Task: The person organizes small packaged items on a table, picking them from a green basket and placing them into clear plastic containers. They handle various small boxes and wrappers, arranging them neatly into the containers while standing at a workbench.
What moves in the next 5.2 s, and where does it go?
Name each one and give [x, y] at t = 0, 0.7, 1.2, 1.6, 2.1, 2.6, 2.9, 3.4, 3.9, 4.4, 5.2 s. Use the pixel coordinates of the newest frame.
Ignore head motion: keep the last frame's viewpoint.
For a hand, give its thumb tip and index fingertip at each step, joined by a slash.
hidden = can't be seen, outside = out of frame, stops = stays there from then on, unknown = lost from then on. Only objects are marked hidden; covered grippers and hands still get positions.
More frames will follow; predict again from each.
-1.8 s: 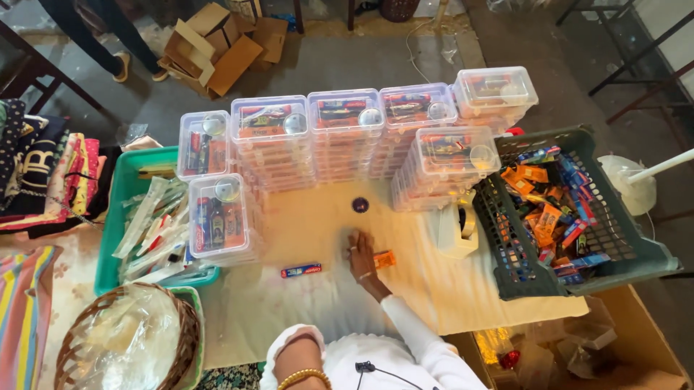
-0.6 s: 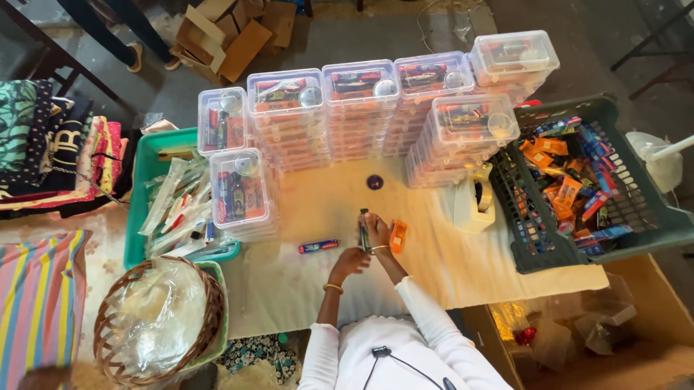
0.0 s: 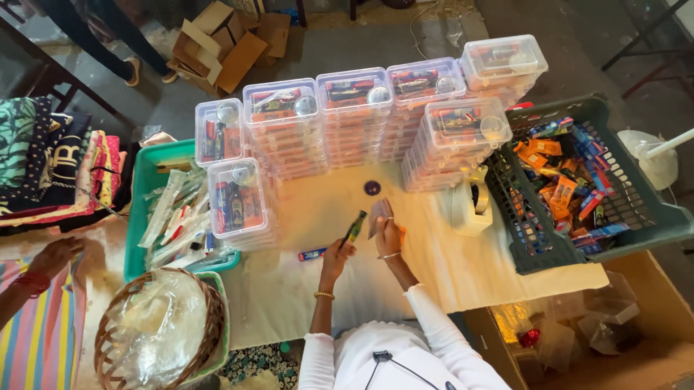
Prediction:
small dark bottle with green label: [354, 229] [355, 246] [354, 256] [355, 257] [335, 227] [360, 245] [360, 244] [357, 236] [359, 235] [353, 241] [359, 249]
small brownish wiping cloth: [380, 214] [367, 241] [368, 242] [365, 249] [372, 235] [365, 236] [368, 233] [350, 234] [352, 237] [346, 238] [356, 238]
left hand: [350, 240]/[354, 242] [347, 251]/[349, 238] [344, 247]/[348, 258] [345, 258]/[346, 250] [333, 248]/[328, 238] [362, 260]/[355, 248] [353, 251]/[359, 256] [351, 245]/[360, 255] [355, 253]/[350, 252] [341, 251]/[349, 259] [350, 253]/[355, 258]
right hand: [378, 219]/[378, 218] [358, 227]/[364, 247] [363, 232]/[364, 234] [360, 236]/[363, 249] [382, 223]/[376, 227] [367, 225]/[358, 230] [372, 220]/[368, 223] [359, 221]/[346, 231] [357, 227]/[350, 230] [351, 229]/[346, 233] [364, 224]/[359, 229]

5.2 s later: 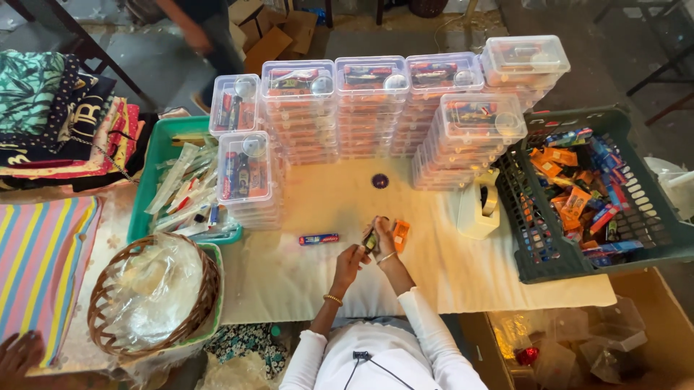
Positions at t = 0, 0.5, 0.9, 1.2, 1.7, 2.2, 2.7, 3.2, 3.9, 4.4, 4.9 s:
small dark bottle with green label: [370, 242] [351, 236] [351, 240] [352, 245] [353, 247] [363, 238] [361, 226] [364, 250] [358, 251] [357, 244] [354, 243]
small brownish wiping cloth: [369, 231] [359, 244] [362, 246] [364, 251] [368, 260] [382, 234] [357, 244] [374, 235] [372, 238] [373, 241] [361, 237]
left hand: [361, 244]/[366, 251] [345, 234]/[343, 221] [347, 241]/[345, 231] [352, 244]/[349, 238] [347, 242]/[346, 234] [344, 238]/[344, 232] [349, 249]/[351, 253] [366, 257]/[359, 253] [350, 256]/[356, 260] [348, 249]/[348, 245] [355, 242]/[352, 240]
right hand: [378, 218]/[372, 223] [351, 252]/[351, 239] [352, 255]/[357, 238] [355, 252]/[356, 238] [353, 255]/[361, 259] [378, 228]/[377, 233] [381, 231]/[357, 227] [381, 220]/[373, 225] [376, 221]/[372, 221] [375, 221]/[371, 226] [360, 227]/[359, 233]

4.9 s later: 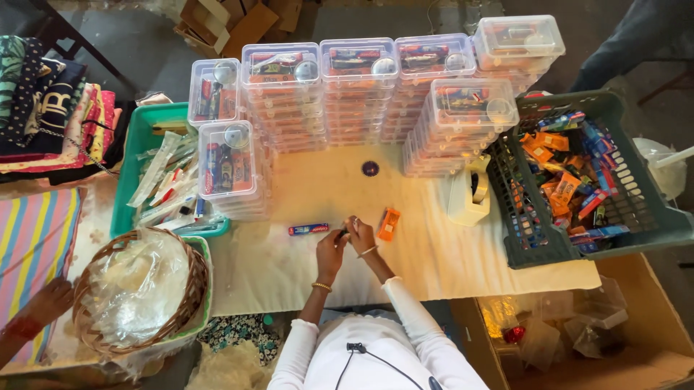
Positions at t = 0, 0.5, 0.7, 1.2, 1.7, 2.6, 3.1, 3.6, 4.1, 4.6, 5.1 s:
small dark bottle with green label: [344, 233] [343, 233] [353, 232] [352, 233] [351, 234] [351, 225] [348, 228] [348, 228] [334, 227] [331, 222] hidden
small brownish wiping cloth: [351, 226] [349, 228] [342, 231] hidden hidden hidden hidden [363, 229] [354, 239] [368, 228] [351, 213]
right hand: [350, 216]/[349, 222] [347, 235]/[347, 224] [342, 241]/[338, 225] [340, 243]/[336, 229] [344, 239]/[341, 226] [350, 216]/[355, 202] [338, 238]/[346, 220] [348, 235]/[353, 226] [355, 230]/[354, 225] [381, 225]/[373, 222] [334, 237]/[333, 215]

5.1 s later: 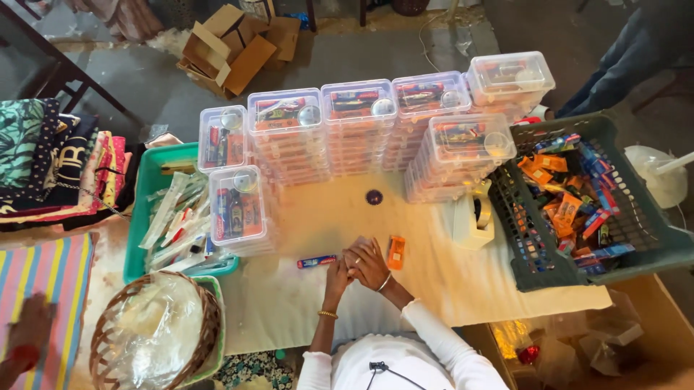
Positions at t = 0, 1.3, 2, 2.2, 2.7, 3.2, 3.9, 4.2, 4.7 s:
small dark bottle with green label: hidden [364, 269] [364, 265] [359, 261] [296, 229] stops
small orange packet: [396, 252] [396, 252] [396, 252] [396, 252] hidden hidden hidden [343, 246] hidden
small brownish wiping cloth: [362, 247] [372, 259] [375, 262] [386, 258] [381, 250] [373, 253] [351, 253] [338, 257] [338, 259]
left hand: [344, 255]/[353, 268] [359, 260]/[360, 255] [359, 262]/[361, 251] [349, 261]/[345, 251] [328, 254]/[318, 244] [354, 263]/[353, 256] [331, 249]/[363, 248] [321, 251]/[343, 247] [313, 250]/[339, 246]
right hand: [347, 272]/[344, 249] [367, 249]/[372, 258] [372, 243]/[375, 256] [393, 238]/[387, 249] [384, 250]/[388, 237] [373, 255]/[372, 240] [353, 245]/[353, 229] [340, 265]/[341, 242] [344, 263]/[338, 247]

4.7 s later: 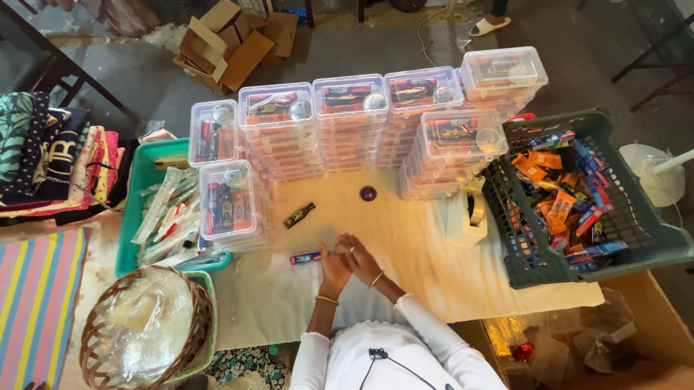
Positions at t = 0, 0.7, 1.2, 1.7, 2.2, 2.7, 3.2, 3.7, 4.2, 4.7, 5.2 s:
small brownish wiping cloth: [340, 249] [345, 247] [348, 246] [354, 248] [349, 253] [348, 256] [347, 258] [346, 258] [358, 254] [369, 252] [345, 251]
left hand: [316, 240]/[342, 236] [319, 243]/[346, 241] [326, 242]/[350, 239] [333, 246]/[357, 251] [332, 250]/[350, 256] [330, 250]/[350, 255] [328, 248]/[349, 255] [326, 250]/[350, 258] [340, 254]/[349, 262] [354, 254]/[346, 238] [338, 240]/[332, 225]
right hand: [347, 253]/[341, 237] [351, 251]/[351, 244] [349, 252]/[349, 233] [351, 248]/[358, 230] [347, 253]/[346, 239] [348, 253]/[346, 240] [348, 252]/[346, 237] [347, 255]/[344, 237] [343, 258]/[344, 244] [377, 240]/[363, 238] [352, 246]/[342, 245]

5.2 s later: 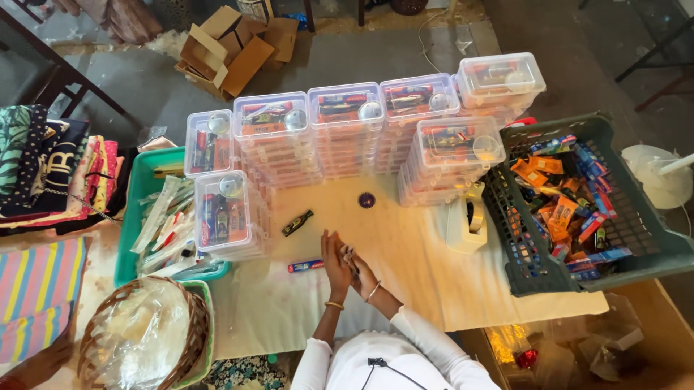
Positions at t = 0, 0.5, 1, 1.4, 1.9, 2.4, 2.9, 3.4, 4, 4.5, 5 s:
small brownish wiping cloth: [348, 258] [350, 251] [361, 252] [370, 253] [348, 255] [371, 232] [357, 241] [344, 250] [359, 244] [370, 239] [366, 240]
left hand: [340, 246]/[334, 232] [336, 247]/[356, 238] [334, 246]/[357, 239] [329, 252]/[350, 251] [335, 246]/[352, 249] [359, 259]/[367, 258] [327, 246]/[348, 242] [328, 249]/[356, 241] [343, 247]/[358, 239] [361, 257]/[365, 253] [362, 257]/[357, 250]
right hand: [354, 252]/[344, 251] [356, 245]/[353, 232] [349, 248]/[347, 235] [374, 243]/[361, 244] [347, 254]/[347, 252] [380, 223]/[371, 226] [342, 255]/[338, 241] [349, 247]/[347, 235] [344, 255]/[345, 238] [379, 239]/[373, 249] [377, 241]/[352, 247]

